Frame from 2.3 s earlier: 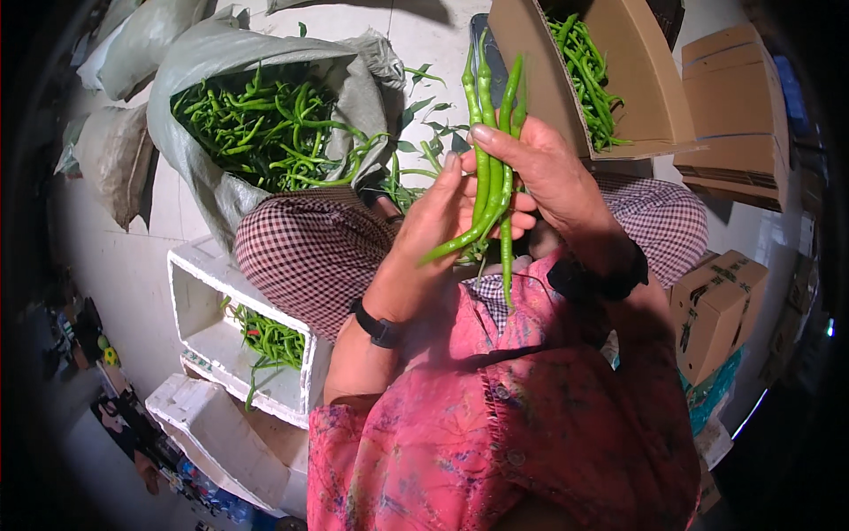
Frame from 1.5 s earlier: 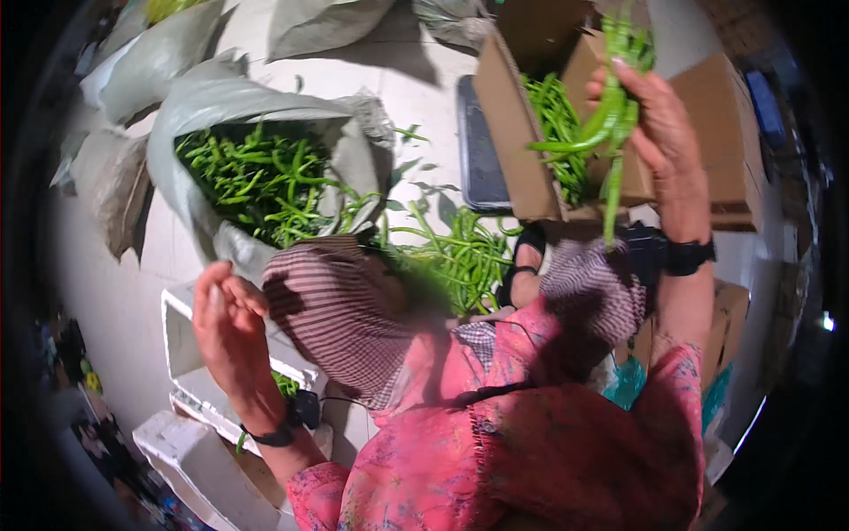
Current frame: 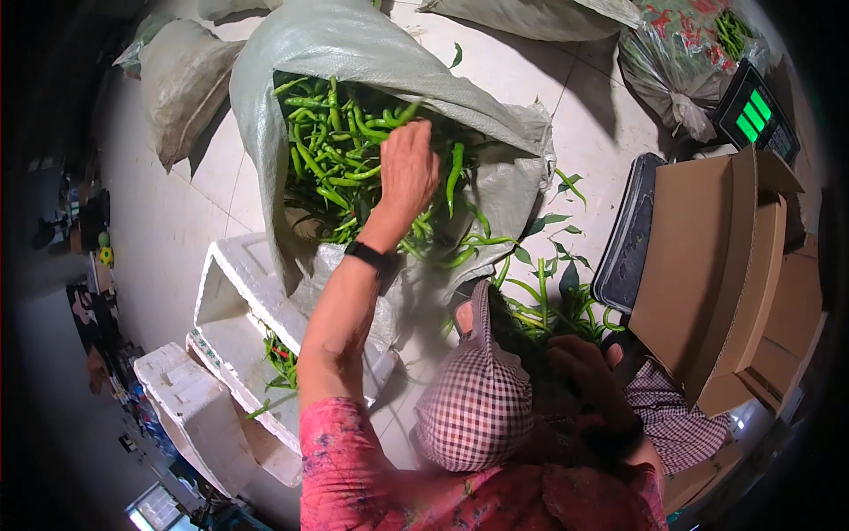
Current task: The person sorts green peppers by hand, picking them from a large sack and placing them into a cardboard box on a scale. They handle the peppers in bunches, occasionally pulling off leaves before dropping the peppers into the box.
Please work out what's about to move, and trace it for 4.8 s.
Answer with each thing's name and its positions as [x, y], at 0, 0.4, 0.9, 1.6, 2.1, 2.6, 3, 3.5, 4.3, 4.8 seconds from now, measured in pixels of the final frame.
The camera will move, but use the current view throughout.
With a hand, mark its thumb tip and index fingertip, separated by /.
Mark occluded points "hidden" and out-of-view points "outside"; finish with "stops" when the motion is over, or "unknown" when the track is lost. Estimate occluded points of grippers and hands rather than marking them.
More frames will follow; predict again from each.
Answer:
bunch of green peppers: hidden hidden [380, 116] [387, 122] [378, 142] [357, 184] [322, 193] [208, 239] [182, 438] hidden
pair of long green peppers: hidden hidden hidden hidden hidden hidden hidden [355, 226] [518, 369] [719, 423]
left hand: [438, 154]/[427, 130] [398, 145]/[397, 118] [396, 141]/[397, 126] [392, 139]/[398, 121] [384, 168]/[395, 138] [340, 226]/[341, 178] [311, 248]/[303, 207] [223, 311]/[215, 234] [192, 509]/[147, 341] unknown
right hand: [561, 362]/[554, 354] [558, 349]/[553, 344] [561, 341]/[555, 336] [554, 335]/[545, 331] [553, 336]/[544, 330] [551, 339]/[542, 332] [545, 342]/[537, 334] [557, 336]/[545, 324] [448, 326]/[440, 243] [608, 244]/[617, 156]

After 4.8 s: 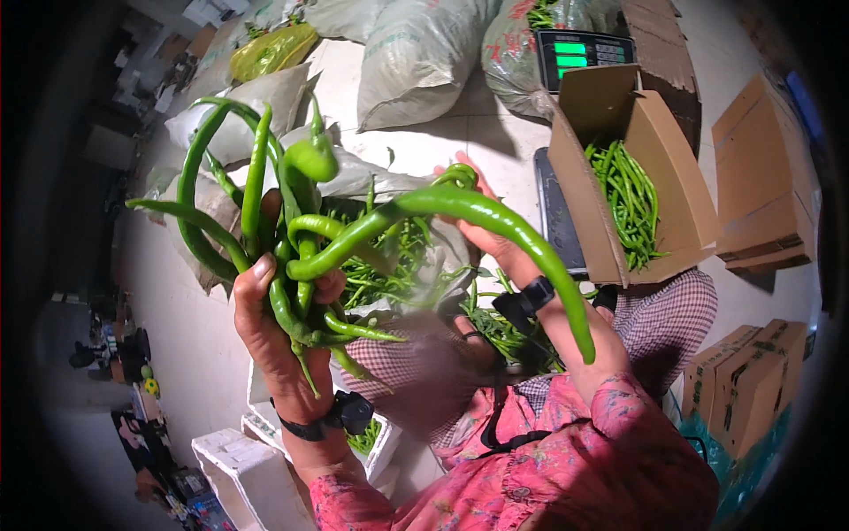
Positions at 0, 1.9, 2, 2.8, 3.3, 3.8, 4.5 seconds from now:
bunch of green peppers: [272, 232] [487, 265] [488, 265] [439, 253] [444, 253] [461, 255] [434, 259]
coiled green pepper: [458, 178] [550, 227] [552, 227] [669, 258] [693, 215] [676, 221] [653, 230]
long green pepper: hidden [544, 212] [546, 212] [637, 210] [687, 176] [643, 205] [643, 205]
pair of long green peppers: [444, 202] [589, 259] [590, 258] [534, 226] [538, 233] [566, 236] [529, 211]
left hand: [261, 259]/[275, 201] [497, 282]/[501, 243] [499, 283]/[503, 242] [435, 267]/[430, 233] [445, 262]/[439, 230] [470, 259]/[464, 226] [435, 262]/[427, 234]
right hand: [454, 205]/[457, 161] [552, 254]/[555, 241] [557, 248]/[562, 234] [694, 216]/[674, 218] [706, 195]/[694, 185] [670, 246]/[659, 235] [664, 223]/[659, 214]

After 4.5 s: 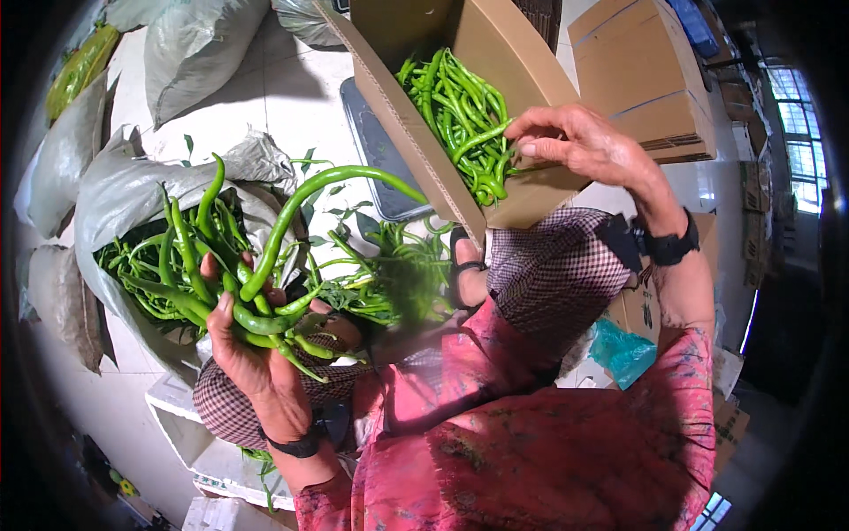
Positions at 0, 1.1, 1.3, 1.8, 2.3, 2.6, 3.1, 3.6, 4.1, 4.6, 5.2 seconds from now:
bunch of green peppers: [225, 289] [231, 281] [232, 276] [224, 286] [243, 291] [250, 277] [217, 289] [226, 288] [231, 303] [242, 293] [241, 284]
coiled green pepper: [511, 157] [486, 150] [488, 184] [413, 331] hidden hidden hidden hidden hidden hidden hidden
pair of long green peppers: [325, 177] [336, 185] [339, 177] [321, 170] [343, 207] [338, 215] [343, 201] [350, 198] [351, 190] [388, 140] [570, 42]
green pepper leaf: hidden hidden hidden hidden [246, 245] [281, 242] [245, 247] [255, 246] [279, 261] [271, 253] [266, 247]
left hand: [224, 299]/[210, 256] [230, 301]/[213, 254] [235, 296]/[218, 251] [227, 298]/[209, 251] [252, 313]/[234, 244] [279, 309]/[260, 242] [243, 289]/[230, 256] [271, 299]/[248, 262] [286, 325]/[264, 283] [266, 309]/[241, 265] [257, 298]/[236, 262]
right hand: [527, 147]/[517, 134] [513, 153]/[472, 129] [525, 183]/[468, 154] [443, 347]/[413, 305] [302, 288]/[281, 270] [292, 274]/[271, 246] [305, 230]/[308, 223] [314, 173]/[318, 194] [320, 187]/[306, 173] [378, 111]/[348, 94] [560, 53]/outside

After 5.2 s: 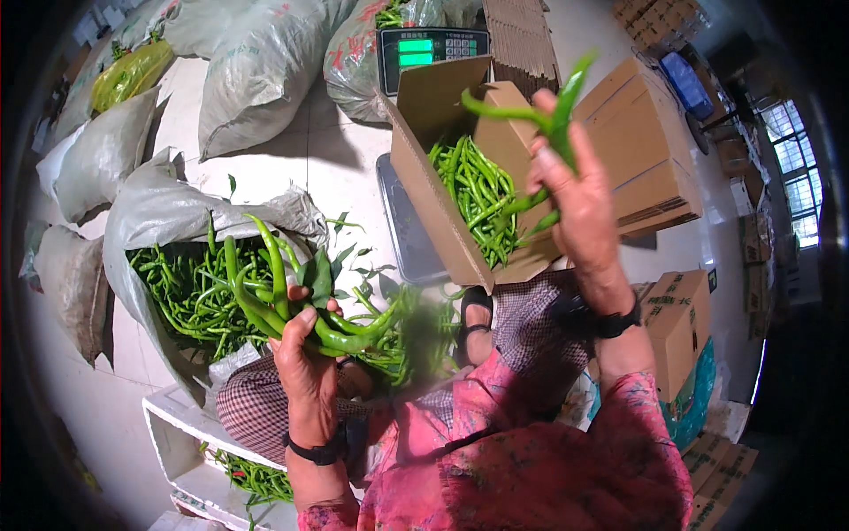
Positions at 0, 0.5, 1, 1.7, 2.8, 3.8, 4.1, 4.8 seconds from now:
bunch of green peppers: [292, 303] [295, 316] [316, 317] [342, 317] [312, 294] [327, 308] [328, 298] [320, 292]
pair of long green peppers: hidden [319, 296] [349, 289] [413, 288] [554, 172] hidden hidden hidden
green pepper leaf: [318, 276] [351, 301] [385, 320] [410, 356] hidden hidden hidden hidden
left hand: [305, 314]/[289, 285] [322, 353]/[316, 299] [345, 357]/[348, 296] [377, 359]/[382, 301] [336, 305]/[305, 269] [342, 313]/[335, 260] [351, 306]/[333, 270] [345, 298]/[334, 261]
right hand: [543, 148]/[540, 99] [455, 265]/[437, 247] [376, 279]/[351, 270] [378, 273]/[377, 280] [575, 119]/[536, 111] [413, 289]/[399, 284] [343, 319]/[338, 297] [383, 330]/[382, 311]

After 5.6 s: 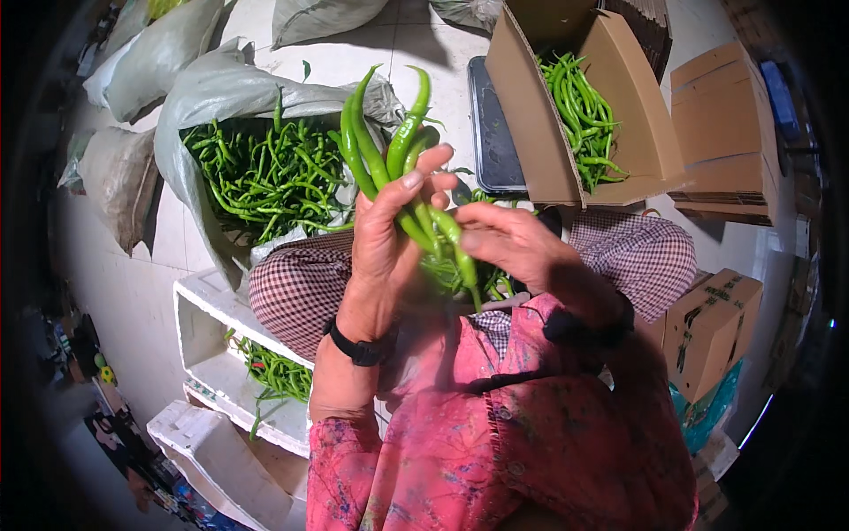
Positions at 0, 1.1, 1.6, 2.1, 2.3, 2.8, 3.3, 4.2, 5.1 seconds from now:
bunch of green peppers: [391, 173] [418, 176] [475, 166] [524, 151] [539, 151] [658, 70] [555, 84] hidden hidden
small green pepper: [444, 226] [540, 134] hidden hidden hidden hidden hidden hidden hidden
bunch of green peppers: hidden hidden hidden hidden hidden hidden hidden [258, 194] [241, 195]
left hand: [413, 174]/[414, 135] [446, 176]/[448, 167] [489, 221]/[458, 153] [466, 202]/[466, 172] [498, 229]/[505, 221] [357, 204]/[372, 187] [275, 254]/[276, 247] [260, 197]/[254, 208] [255, 202]/[248, 199]
right hand: [461, 237]/[453, 227] [559, 120]/[529, 112] [474, 180]/[458, 175] [543, 140]/[498, 122] [547, 133]/[502, 113] [647, 33]/[636, 30] [547, 111]/[544, 87] [506, 243]/[493, 231] [461, 253]/[458, 248]

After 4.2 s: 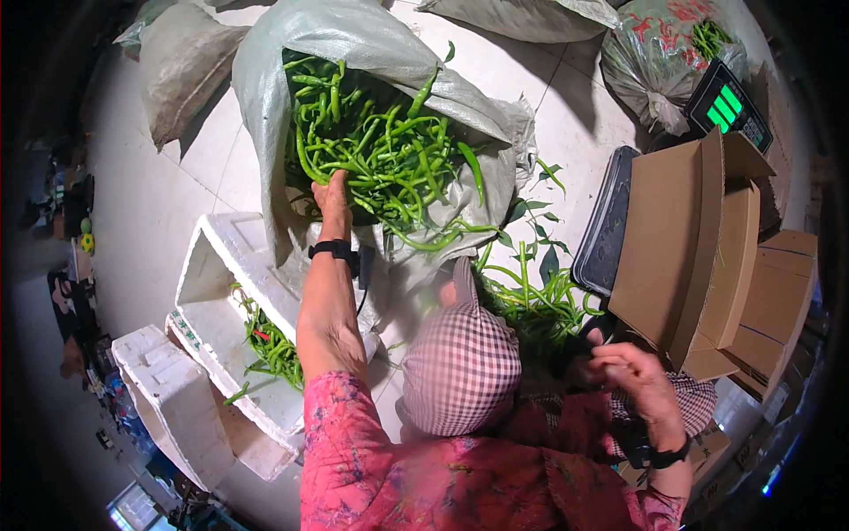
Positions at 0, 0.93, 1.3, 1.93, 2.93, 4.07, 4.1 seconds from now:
bunch of green peppers: [338, 162] [335, 171] [365, 186] [371, 218] [458, 346] [437, 280] [446, 284]
slender green pepper: hidden hidden hidden hidden [590, 215] [556, 241] [560, 246]
left hand: [341, 169]/[325, 174] [352, 189]/[341, 178] [369, 194]/[366, 180] [352, 296]/[359, 199] [462, 419]/[438, 256] [438, 337]/[423, 236] [445, 335]/[430, 238]
right hand: [608, 371]/[599, 353] [545, 341]/[540, 332] [533, 343]/[530, 333] [577, 334]/[570, 322] [570, 222]/[567, 227] [551, 257]/[550, 253] [558, 262]/[558, 255]

